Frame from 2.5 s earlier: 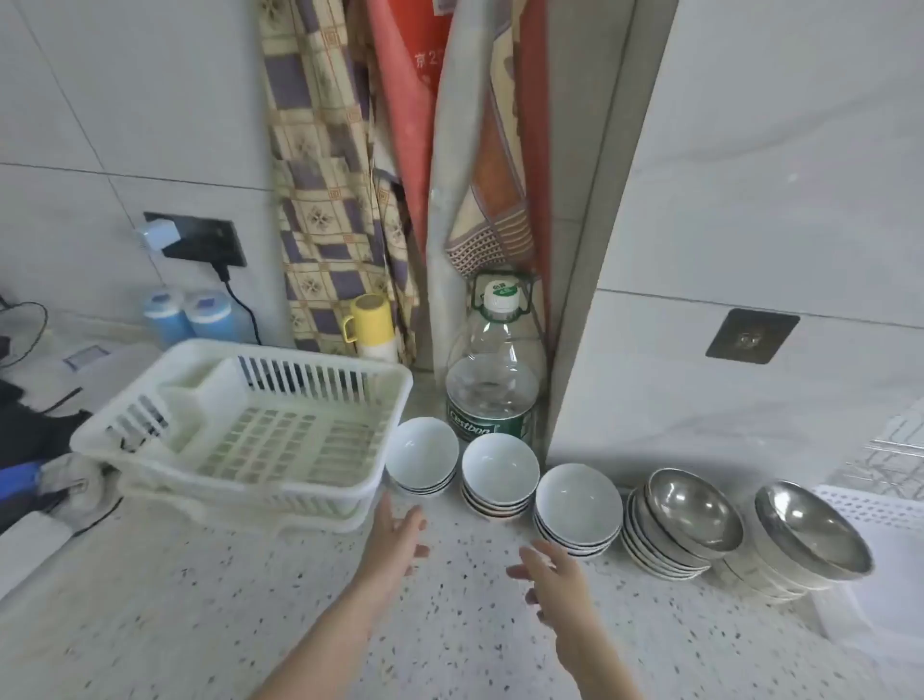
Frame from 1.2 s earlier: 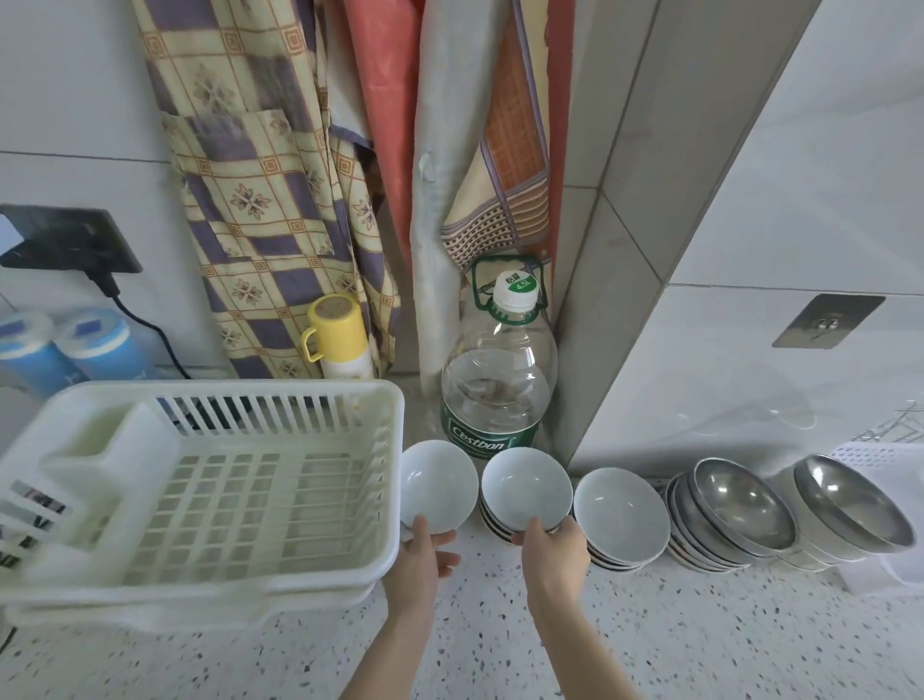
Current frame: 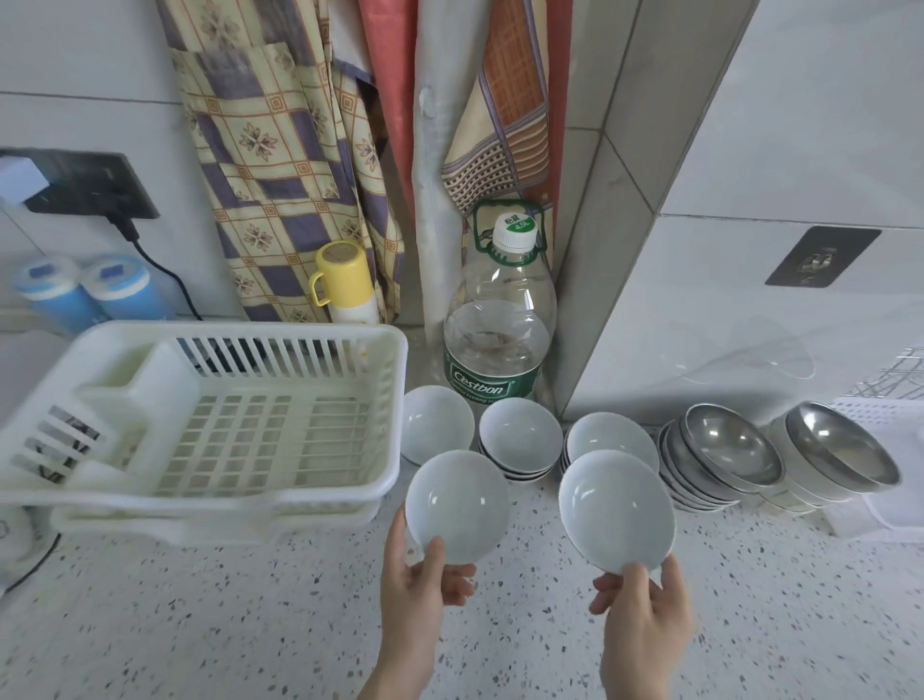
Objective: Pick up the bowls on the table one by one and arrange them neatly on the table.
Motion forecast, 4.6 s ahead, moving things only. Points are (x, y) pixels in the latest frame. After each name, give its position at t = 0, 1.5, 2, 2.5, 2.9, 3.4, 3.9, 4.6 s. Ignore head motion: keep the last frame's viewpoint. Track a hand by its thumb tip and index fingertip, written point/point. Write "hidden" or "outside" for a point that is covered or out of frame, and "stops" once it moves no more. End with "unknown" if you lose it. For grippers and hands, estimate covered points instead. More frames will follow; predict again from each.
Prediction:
white ceramic bowl: (458, 505) (429, 524) (429, 525) (429, 525) (427, 526) (424, 528) (432, 526) (432, 526)
white ceramic bowl: (616, 511) (529, 529) (525, 530) (522, 531) (522, 532) (519, 532) (505, 534) (505, 534)
left hand: (441, 537)/(414, 498) (411, 552)/(393, 521) (414, 551)/(395, 520) (417, 554)/(397, 521) (417, 561)/(394, 528) (417, 561)/(390, 532) (402, 556)/(369, 526) (433, 446)/(400, 437)
right hand: (627, 574)/(634, 534) (552, 579)/(553, 534) (533, 574)/(558, 550) (524, 573)/(554, 547) (524, 576)/(547, 548) (525, 575)/(544, 548) (560, 555)/(564, 550) (537, 460)/(527, 480)

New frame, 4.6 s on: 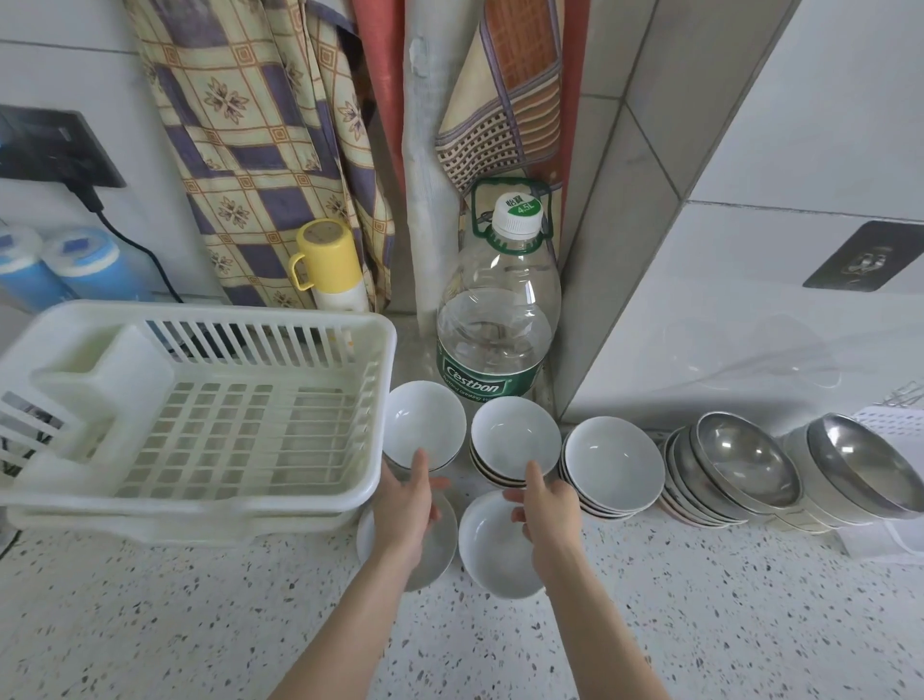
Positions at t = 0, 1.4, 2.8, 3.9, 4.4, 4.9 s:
white ceramic bowl: (424, 423) (425, 421) (393, 621) (168, 599) (180, 582) (189, 574)
white ceramic bowl: (515, 437) (516, 436) (554, 572) (302, 597) (302, 587) (302, 583)
left hand: (420, 447)/(386, 434) (419, 457)/(432, 455) (395, 677)/(350, 610) (144, 652)/(125, 580) (145, 622)/(130, 561) (152, 614)/(145, 554)
right hand: (532, 465)/(521, 485) (535, 469)/(546, 452) (600, 647)/(601, 573) (319, 664)/(356, 597) (312, 650)/(357, 591) (309, 647)/(354, 590)

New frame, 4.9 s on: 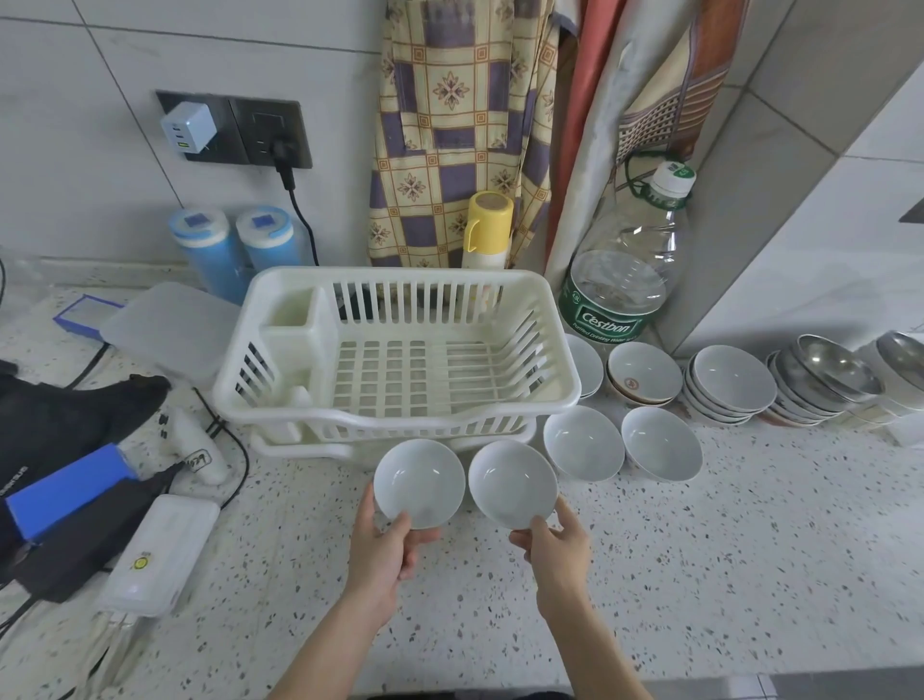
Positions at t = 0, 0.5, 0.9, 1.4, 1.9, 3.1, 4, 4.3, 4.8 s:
white ceramic bowl: (583, 367) (583, 367) (583, 367) (583, 367) (583, 367) (567, 365) (585, 359) (586, 360) (627, 383)
white bowl with red emblem: (644, 371) (644, 371) (644, 371) (644, 371) (644, 371) (643, 372) (658, 357) (673, 349) (731, 383)
left hand: (405, 512)/(383, 469) (406, 512)/(385, 470) (408, 511)/(386, 472) (411, 508)/(379, 478) (442, 515)/(428, 501) (565, 393)/(545, 377) (582, 389)/(574, 365) (589, 388)/(555, 366) (628, 419)/(597, 373)
right hand: (536, 526)/(552, 487) (536, 522)/(546, 493) (535, 519)/(537, 499) (537, 511)/(535, 496) (628, 468)/(613, 484) (662, 396)/(648, 409) (682, 389)/(665, 387) (698, 384)/(682, 375) (757, 427)/(739, 410)

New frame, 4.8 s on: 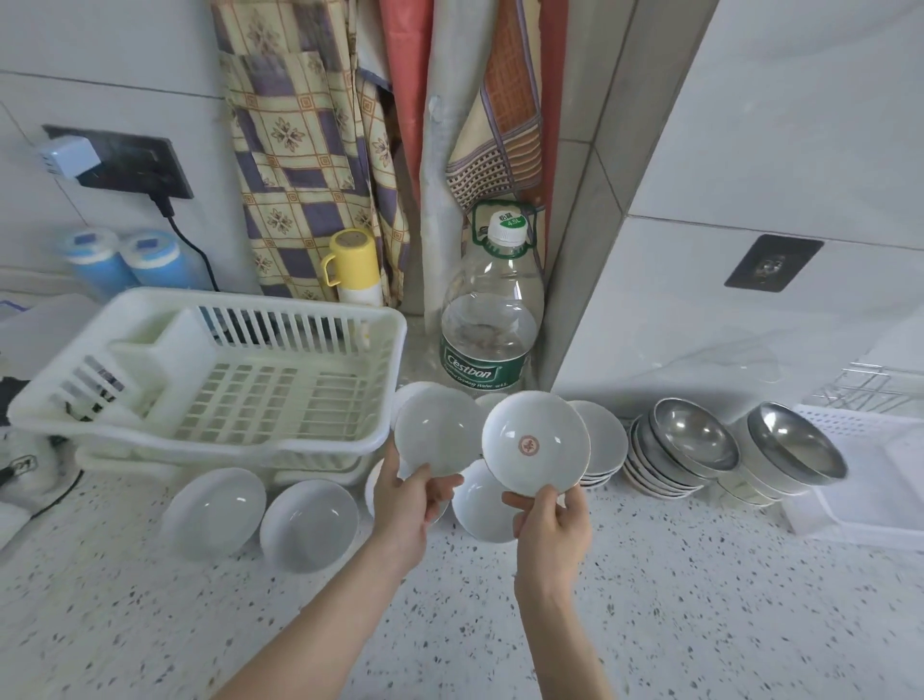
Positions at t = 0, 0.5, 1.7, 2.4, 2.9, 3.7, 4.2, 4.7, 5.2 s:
white ceramic bowl: (439, 432) (385, 520) (383, 597) (386, 594) (389, 593) (377, 590) stops
white bowl with red emblem: (536, 443) (516, 541) (494, 605) stops
left hand: (433, 470)/(412, 418) (361, 565)/(359, 506) (354, 640)/(351, 582) (364, 630)/(357, 583) (376, 642)/(363, 584) (345, 667)/(336, 612) (468, 537)/(465, 524) (559, 445)/(533, 425) (551, 451)/(560, 421)
right hand: (550, 494)/(538, 474) (530, 602)/(515, 580) (509, 669)/(497, 650) (514, 661)/(504, 637) (507, 654)/(498, 645) (521, 691)/(531, 674) (611, 599)/(602, 592) (634, 501)/(625, 498) (638, 480)/(628, 477)

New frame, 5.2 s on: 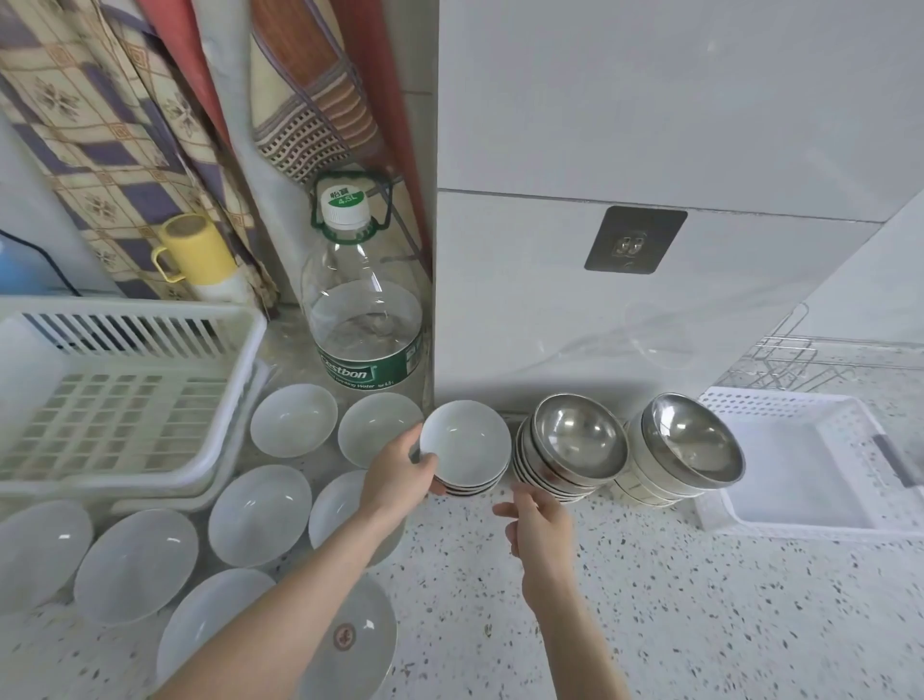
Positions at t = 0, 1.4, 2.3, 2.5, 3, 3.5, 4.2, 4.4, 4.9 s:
white ceramic bowl: (465, 442) (392, 451) (354, 502) (343, 516) (336, 529) (330, 539) (351, 574) (360, 583) (446, 664)
white ceramic bowl: hidden (472, 448) (479, 466) (487, 523) (470, 565) (462, 557) stops
left hand: (427, 459)/(441, 423) (353, 477)/(365, 444) (313, 540)/(324, 500) (305, 554)/(318, 518) (299, 575)/(306, 527) (295, 581)/(298, 538) (314, 617)/(319, 567) (322, 624)/(327, 571) (393, 673)/(403, 626)
right hand: (517, 488)/(508, 484) (492, 479)/(486, 476) (510, 513)/(497, 488) (520, 573)/(509, 535) (507, 608)/(504, 560) (498, 595)/(500, 550) (462, 596)/(492, 563) (458, 609)/(494, 564) (494, 641)/outside

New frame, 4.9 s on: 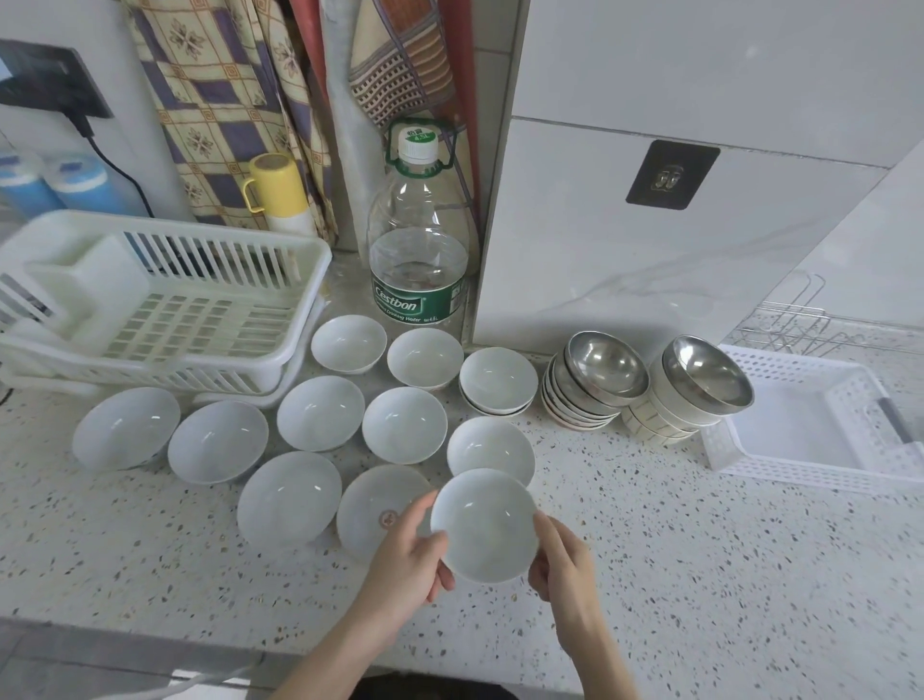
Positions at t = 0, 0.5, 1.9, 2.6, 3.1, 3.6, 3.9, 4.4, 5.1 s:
white ceramic bowl: (485, 525) (495, 555) (483, 559) stops
white ceramic bowl: (498, 378) (498, 378) (498, 378) (510, 352) (511, 346) (498, 345) (484, 405) (462, 580) (527, 593)
stainless steel bowl: (605, 367) (605, 367) (605, 367) (607, 366) (609, 369) (620, 349) (635, 396) (640, 521) (609, 508)
left hand: (439, 532)/(451, 491) (464, 556)/(459, 505) (477, 397)/(460, 382) (464, 393)/(476, 387) (463, 384)/(487, 370) (444, 377)/(460, 348) (432, 423)/(455, 397) (407, 533)/(419, 484) (432, 551)/(440, 505)
right hand: (527, 513)/(531, 557) (530, 585)/(537, 595) (627, 438)/(610, 447) (630, 395)/(633, 376) (635, 399)/(636, 372) (646, 391)/(642, 389) (649, 449)/(638, 440) (658, 574)/(669, 554) (631, 556)/(643, 529)

